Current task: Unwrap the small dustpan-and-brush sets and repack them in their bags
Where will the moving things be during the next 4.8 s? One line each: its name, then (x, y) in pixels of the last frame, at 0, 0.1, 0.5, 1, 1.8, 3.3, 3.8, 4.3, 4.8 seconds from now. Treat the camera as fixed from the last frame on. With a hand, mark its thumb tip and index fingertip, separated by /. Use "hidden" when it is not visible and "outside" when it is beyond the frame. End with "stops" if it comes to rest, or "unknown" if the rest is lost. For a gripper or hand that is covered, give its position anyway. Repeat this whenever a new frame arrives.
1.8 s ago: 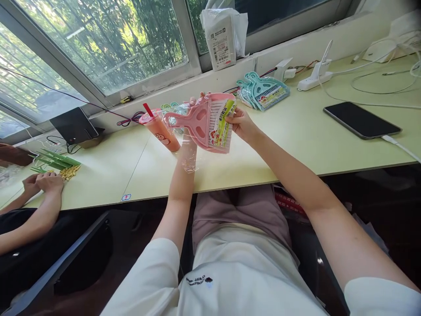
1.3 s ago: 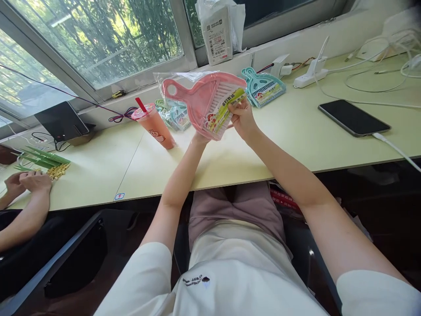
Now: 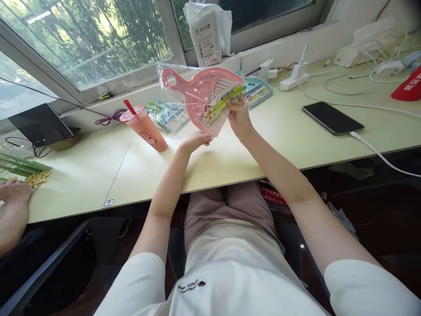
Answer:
pink dustpan-and-brush set in clear bag: (209, 99) (210, 99) (227, 91) (223, 96) (218, 95) (211, 102) (214, 101) (214, 105) (215, 105)
left hand: (215, 137)/(215, 132) (214, 136)/(213, 134) (202, 121)/(200, 121) (209, 122)/(210, 128) (204, 118)/(203, 124) (215, 122)/(212, 115) (230, 132)/(231, 124) (214, 121)/(211, 116) (215, 121)/(209, 113)
right hand: (225, 91)/(230, 87) (225, 91)/(230, 86) (242, 93)/(243, 89) (240, 96)/(242, 93) (232, 98)/(238, 91) (221, 109)/(228, 100) (226, 106)/(231, 96) (224, 108)/(227, 99) (226, 110)/(230, 104)

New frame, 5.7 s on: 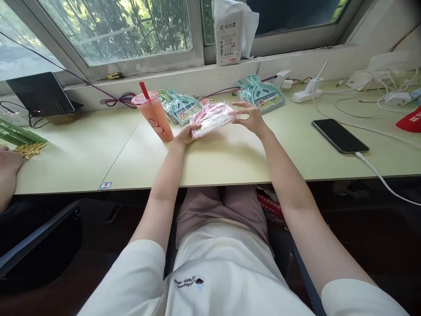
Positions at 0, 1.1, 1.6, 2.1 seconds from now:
pink dustpan-and-brush set in clear bag: (212, 118) (219, 119) (223, 116) (219, 114)
left hand: (200, 126)/(203, 120) (212, 129)/(214, 125) (217, 131)/(216, 110) (209, 124)/(207, 112)
right hand: (228, 121)/(233, 112) (232, 115)/(233, 116) (238, 111)/(239, 112) (228, 125)/(233, 114)

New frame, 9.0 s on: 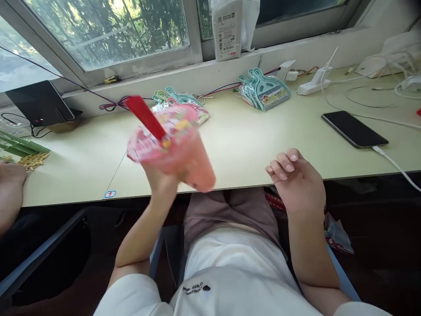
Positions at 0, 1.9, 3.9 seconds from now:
pink dustpan-and-brush set in clear bag: (199, 114) (190, 114) (220, 106)
peach-colored drink cup with red straw: (178, 151) (156, 123) (156, 123)
left hand: (180, 149)/(164, 131) (189, 126)/(189, 125) (159, 115)/(129, 107)
right hand: (288, 156)/(295, 166) (212, 124)/(213, 117) (228, 117)/(232, 111)

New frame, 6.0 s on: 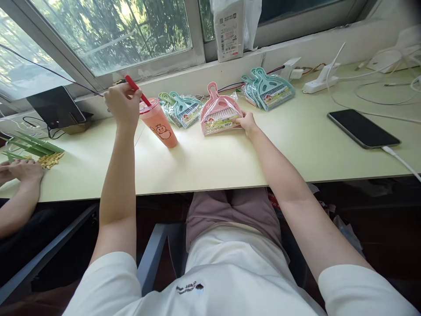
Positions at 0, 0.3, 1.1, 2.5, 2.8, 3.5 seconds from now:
pink dustpan-and-brush set in clear bag: (220, 114) (220, 114) (219, 114) (211, 113) (215, 113) (213, 110)
left hand: (140, 94)/(137, 90) (146, 96)/(142, 98) (148, 95)/(141, 93) (208, 122)/(203, 118) (209, 124)/(206, 116) (209, 126)/(207, 118)

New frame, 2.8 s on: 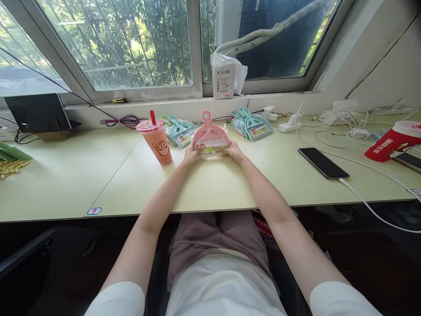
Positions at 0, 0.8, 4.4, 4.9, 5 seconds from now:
pink dustpan-and-brush set in clear bag: (210, 139) (210, 136) (185, 137) stops
left hand: (205, 147)/(203, 140) (205, 149)/(203, 142) (200, 140)/(198, 127) (210, 143)/(211, 134) (210, 143)/(212, 134)

